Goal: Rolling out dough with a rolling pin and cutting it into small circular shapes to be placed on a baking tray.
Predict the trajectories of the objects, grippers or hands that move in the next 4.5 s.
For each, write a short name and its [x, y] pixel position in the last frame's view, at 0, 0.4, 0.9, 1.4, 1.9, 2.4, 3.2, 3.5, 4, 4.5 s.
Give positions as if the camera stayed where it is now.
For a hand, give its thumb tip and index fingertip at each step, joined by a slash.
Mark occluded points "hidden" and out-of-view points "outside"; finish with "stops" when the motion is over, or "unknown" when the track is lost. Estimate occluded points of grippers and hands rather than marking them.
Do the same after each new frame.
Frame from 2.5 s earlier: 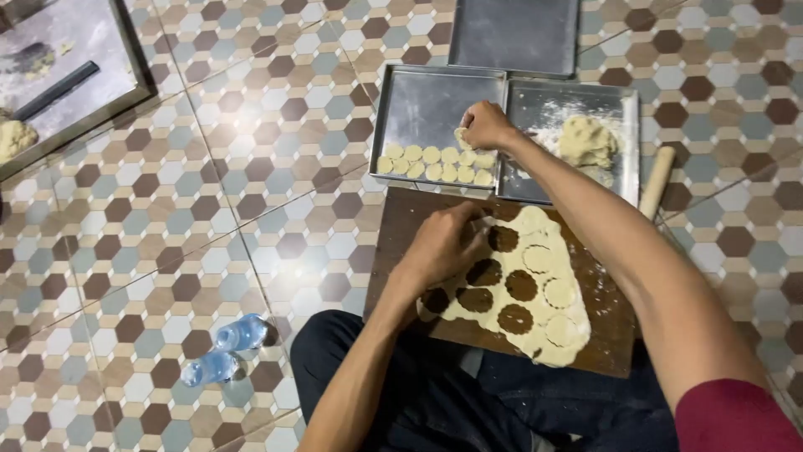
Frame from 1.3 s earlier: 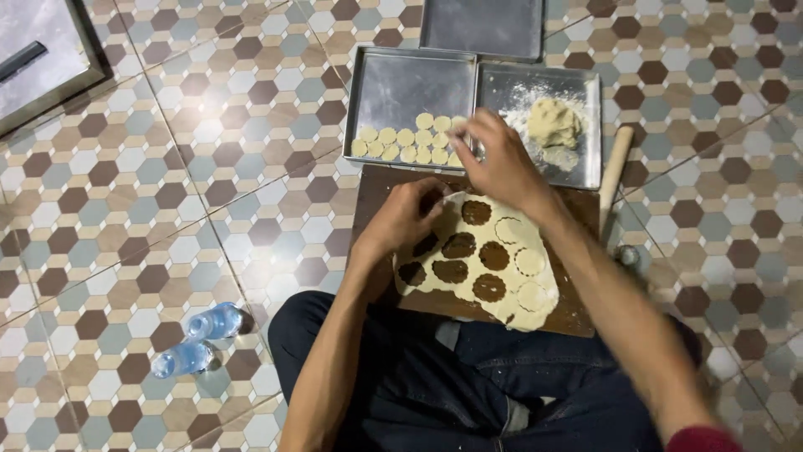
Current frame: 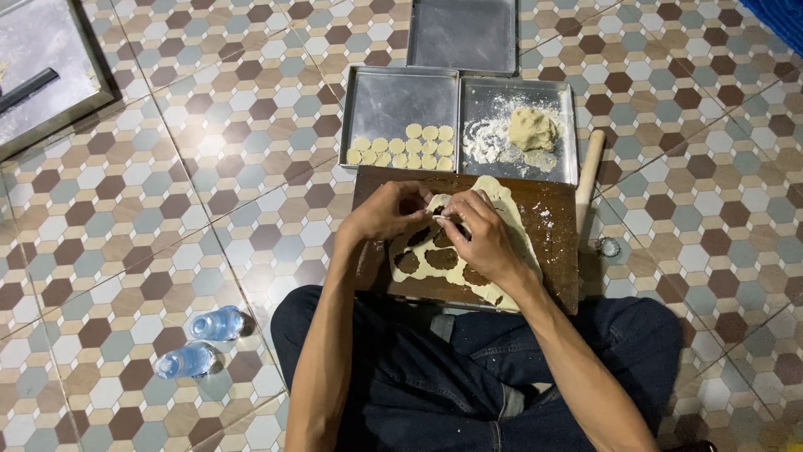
small dough circle: [438, 211] [437, 207] [439, 213] [444, 213] [443, 214] [452, 207] [458, 206] [464, 200] [466, 192] [466, 194]
left hand: [430, 216]/[431, 211] [425, 206]/[428, 203] [432, 226]/[431, 200] [432, 227]/[429, 206] [433, 225]/[426, 204] [439, 231]/[437, 210] [457, 221]/[450, 203] [454, 225]/[449, 206] [465, 225]/[455, 200] [466, 216]/[452, 219]
right hand: [446, 221]/[448, 217] [442, 218]/[444, 212] [448, 218]/[451, 213] [450, 222]/[451, 218] [443, 223]/[442, 220] [452, 209]/[450, 208] [462, 214]/[458, 205] [459, 206]/[456, 198] [464, 193]/[466, 185] [465, 195]/[466, 186]

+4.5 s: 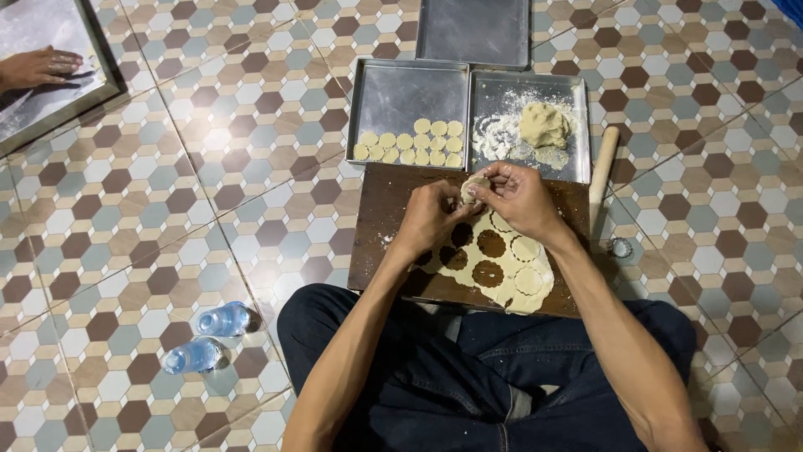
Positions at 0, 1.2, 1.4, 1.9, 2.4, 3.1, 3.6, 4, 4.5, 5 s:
rolled dough sheet with cut-out holes: [478, 256] [506, 255] [504, 253] [507, 254] [504, 250] [476, 262] stops
small dough circle: [473, 188] [413, 130] [413, 130] [414, 131] [404, 131] stops
left hand: [474, 212]/[459, 214] [475, 217]/[469, 200] [474, 217]/[467, 201] [476, 220]/[471, 201] [477, 212]/[471, 189] [488, 206]/[483, 199] stops
right hand: [473, 190]/[474, 181] [431, 131]/[434, 136] [427, 130]/[424, 131] [427, 136]/[415, 133] [446, 101]/[432, 101] [509, 241]/[504, 225] [507, 238]/[493, 223] [512, 242]/[500, 219] [510, 241]/[502, 216] [513, 239]/[510, 230]

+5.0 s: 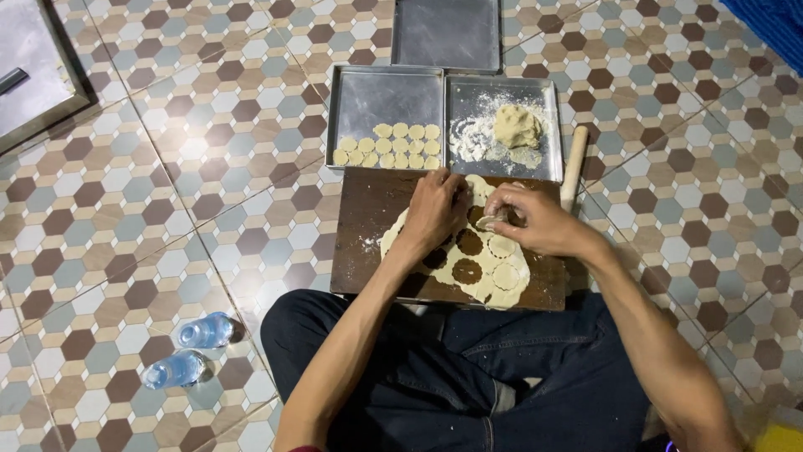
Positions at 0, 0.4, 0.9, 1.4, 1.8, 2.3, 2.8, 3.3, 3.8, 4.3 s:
rolled dough sheet with cut-out holes: [459, 251] [473, 252] [476, 249] [476, 251] [479, 252] [472, 245] [453, 245] stops
small dough circle: [488, 222] [392, 113] [368, 123] stops
left hand: [467, 194]/[463, 190] [475, 196]/[470, 191] [477, 196]/[470, 186] [477, 198]/[470, 190] [481, 196]/[475, 186] [478, 183]/[470, 183] [466, 197]/[459, 187] [470, 204]/[465, 190] [470, 203]/[463, 193] [476, 208]/[463, 189]
right hand: [494, 226]/[492, 219] [393, 130]/[399, 121] [377, 133]/[376, 133] [396, 120]/[397, 120] [396, 132]/[394, 127] [415, 100]/[408, 99] [514, 253]/[514, 240] [495, 243]/[505, 233] [506, 237]/[510, 225] [523, 219]/[518, 200]

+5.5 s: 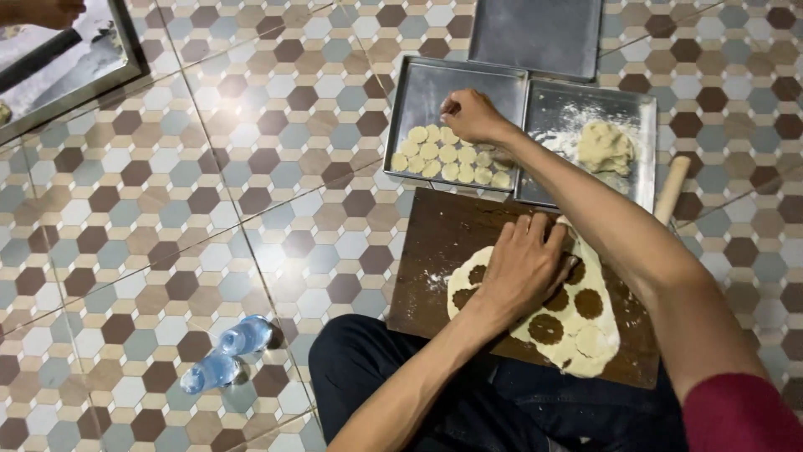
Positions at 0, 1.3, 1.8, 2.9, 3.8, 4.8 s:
rolled dough sheet with cut-out holes: [546, 305] [519, 277] [523, 282] [546, 298] [545, 300] [571, 296]
small dough circle: [591, 342] [590, 335] [586, 336] [424, 111] stops
left hand: [568, 259]/[555, 233] [557, 314]/[557, 300] [572, 315]/[566, 305] [590, 307]/[572, 297] [594, 315]/[585, 290] [529, 233]/[525, 228]
right hand: [443, 119]/[442, 118] [575, 341]/[586, 317] [572, 338]/[579, 326] [427, 112]/[430, 111] [421, 122]/[422, 119] [470, 114]/[457, 102]

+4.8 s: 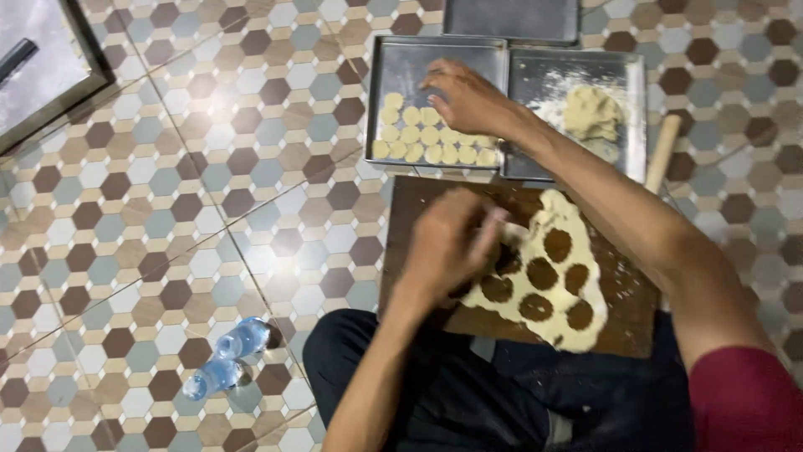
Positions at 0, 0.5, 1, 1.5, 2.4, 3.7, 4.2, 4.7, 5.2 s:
rolled dough sheet with cut-out holes: [540, 279] [522, 261] [520, 258] [528, 272] [547, 280] [532, 223] [502, 222] [488, 242] [505, 231]
left hand: [495, 217]/[490, 212] [477, 222]/[462, 203] [494, 232]/[492, 214] [499, 226]/[516, 206] [543, 358]/[516, 271] [543, 226]/[542, 232] [530, 204]/[522, 218] [508, 211]/[500, 251] [509, 209]/[528, 227]
right hand: [440, 99]/[426, 88] [547, 236]/[555, 198] [516, 202]/[522, 176] [556, 230]/[541, 211] [559, 320]/[556, 315] [564, 236]/[552, 212] [524, 244]/[535, 229] [521, 255]/[533, 239] [578, 238]/[565, 218]

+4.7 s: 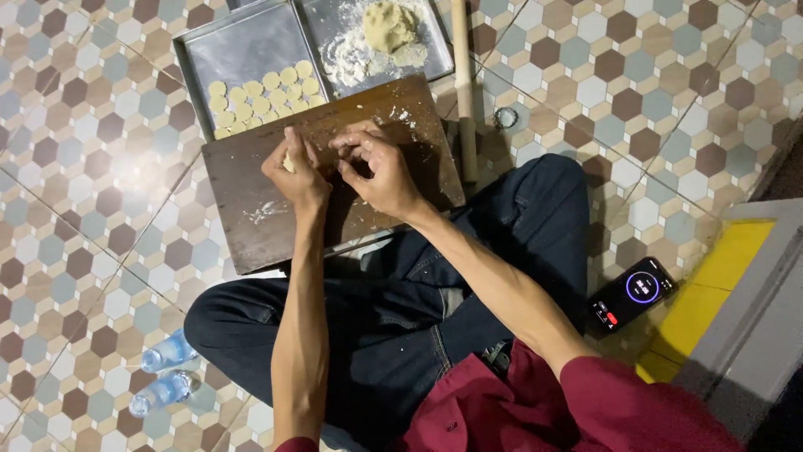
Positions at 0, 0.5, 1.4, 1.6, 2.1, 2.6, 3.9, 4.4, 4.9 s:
rolled dough sheet with cut-out holes: [291, 162] [301, 147] [320, 143] [333, 137] [328, 146] [326, 144] hidden [367, 141] [383, 161]
left hand: [284, 126]/[315, 167] [285, 124]/[325, 135] [343, 125]/[343, 121] [351, 130]/[347, 121] [352, 127]/[345, 116] [353, 129]/[351, 121] [265, 129]/[313, 142] [371, 148]/[341, 121] [82, 173]/[123, 167]
right hand: [336, 162]/[332, 143] [354, 122]/[341, 111] [374, 118]/[366, 104] [384, 114]/[371, 103] [373, 124]/[377, 103] [384, 113]/[382, 102] [346, 144]/[342, 139] [388, 103]/[357, 117] [393, 84]/[388, 141]

